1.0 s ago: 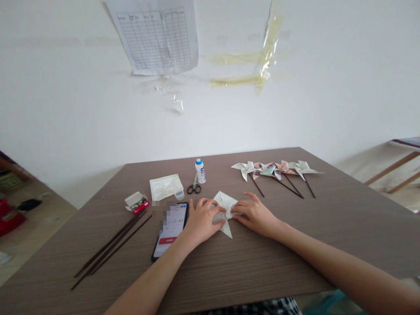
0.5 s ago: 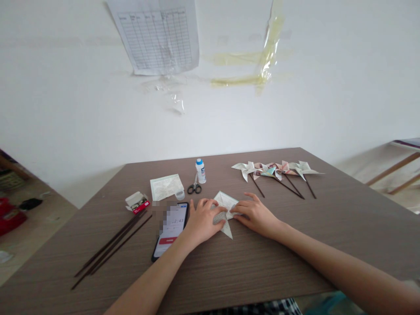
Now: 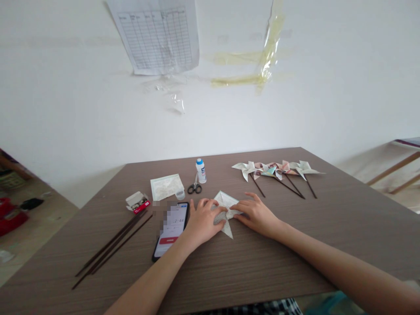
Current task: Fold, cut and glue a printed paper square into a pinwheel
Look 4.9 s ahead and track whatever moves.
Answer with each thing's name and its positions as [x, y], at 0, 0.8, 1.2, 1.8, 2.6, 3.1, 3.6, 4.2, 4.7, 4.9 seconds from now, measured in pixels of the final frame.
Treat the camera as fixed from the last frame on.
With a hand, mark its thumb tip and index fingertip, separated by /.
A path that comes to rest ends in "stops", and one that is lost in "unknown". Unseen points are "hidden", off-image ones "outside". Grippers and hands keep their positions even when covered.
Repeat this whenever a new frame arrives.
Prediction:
glue bottle with blue top: [201, 171] [201, 171] [201, 171] [201, 171] [206, 167] [210, 165] [234, 176] [239, 186] stops
left hand: [222, 221]/[227, 211] [211, 216]/[219, 205] [217, 213]/[221, 203] [219, 222]/[220, 205] [212, 222]/[216, 208] [214, 223]/[216, 208] [215, 223]/[218, 207] [216, 222]/[221, 210] stops
right hand: [235, 214]/[229, 213] [245, 208]/[230, 206] [237, 216]/[230, 214] [234, 200]/[228, 198] unknown

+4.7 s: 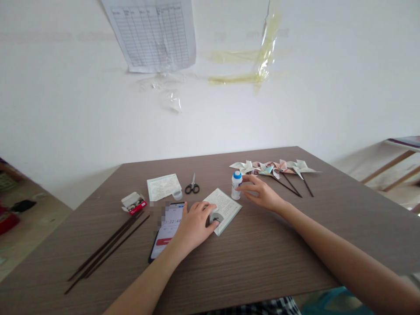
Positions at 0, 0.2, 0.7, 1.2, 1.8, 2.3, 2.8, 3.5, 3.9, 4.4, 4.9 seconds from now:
glue bottle with blue top: [236, 186] [236, 185] [240, 183] [242, 183] [230, 193] [227, 196] [230, 193] [227, 195] [226, 196] [226, 196] [243, 182]
left hand: [214, 222]/[218, 210] [215, 221]/[218, 210] [222, 225]/[223, 213] stops
right hand: [241, 193]/[236, 192] [241, 194]/[232, 192] [246, 190]/[234, 185] [238, 191]/[234, 179] [222, 200]/[227, 198] [221, 208]/[223, 199] [222, 202]/[226, 197] [220, 207]/[224, 202] [221, 206]/[225, 203] [221, 207]/[225, 203] [233, 189]/[234, 182]

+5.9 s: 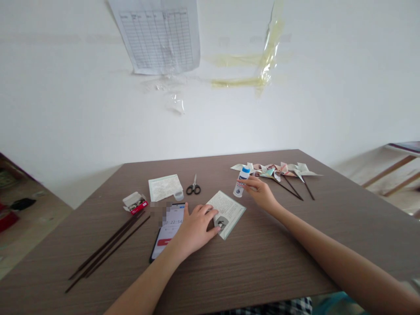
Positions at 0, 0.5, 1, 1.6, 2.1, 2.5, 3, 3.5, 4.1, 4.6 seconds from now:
printed paper square: [225, 212] [222, 212] [215, 211] [215, 212] [216, 211] [215, 211] [222, 213] stops
glue bottle with blue top: [241, 182] [233, 181] [206, 172] [199, 171] stops
left hand: [217, 228]/[221, 215] [212, 227]/[216, 213] [204, 226]/[210, 213] [203, 227]/[210, 214] [204, 227]/[210, 214] [204, 227]/[211, 214] [219, 227]/[218, 217] stops
right hand: [241, 186]/[235, 182] [234, 184]/[227, 184] [208, 176]/[200, 175] [201, 174]/[193, 172] [207, 177]/[194, 174] [222, 188]/[212, 184] [228, 232]/[227, 226] [228, 232]/[227, 224] [235, 218]/[225, 219] [233, 215]/[224, 218]

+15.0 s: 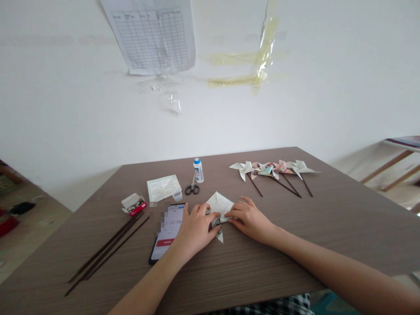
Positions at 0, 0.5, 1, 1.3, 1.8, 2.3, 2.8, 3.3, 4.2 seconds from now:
left hand: [216, 226]/[220, 217] [216, 227]/[218, 212] [216, 226]/[221, 216] [216, 226]/[220, 216] [213, 225]/[215, 210] [205, 219]/[212, 208] [215, 220]/[219, 213] [215, 223]/[220, 215] [215, 224]/[221, 214]
right hand: [230, 218]/[224, 219] [230, 218]/[223, 218] [230, 218]/[222, 221] [230, 218]/[223, 219] [229, 220]/[223, 220] [238, 213]/[223, 212] stops

